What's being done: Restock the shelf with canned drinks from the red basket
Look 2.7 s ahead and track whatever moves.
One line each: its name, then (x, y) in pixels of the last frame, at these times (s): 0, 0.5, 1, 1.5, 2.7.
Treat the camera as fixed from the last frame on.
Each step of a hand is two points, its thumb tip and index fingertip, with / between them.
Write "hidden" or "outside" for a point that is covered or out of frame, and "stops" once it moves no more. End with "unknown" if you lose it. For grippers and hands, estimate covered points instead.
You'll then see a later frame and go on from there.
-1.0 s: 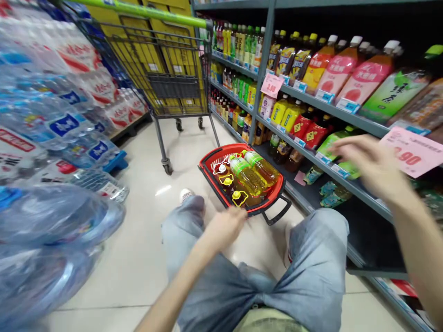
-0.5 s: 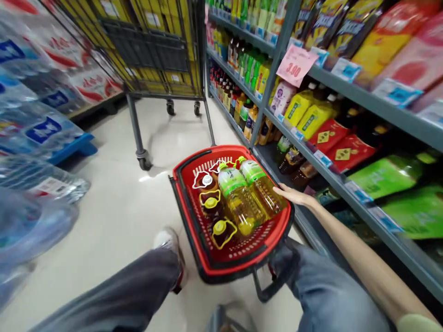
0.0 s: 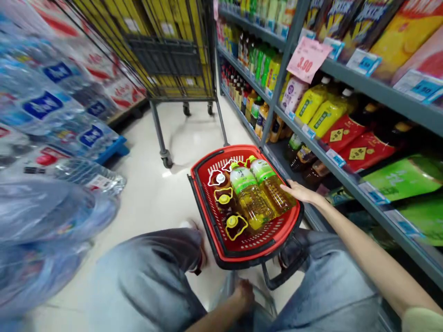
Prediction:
large green tea bottle with green label: (271, 184) (266, 186) (259, 168) (253, 159) (257, 176)
small grey stool: (242, 297) (238, 282) stops
left hand: (253, 306)/(254, 305) (241, 253)/(244, 245) (223, 225)/(218, 224) (239, 184)/(238, 165) (238, 204)/(242, 206)
right hand: (280, 186)/(286, 180) (258, 187)/(271, 171) (251, 170)/(263, 153) (253, 153)/(265, 139) (280, 142)/(265, 139)

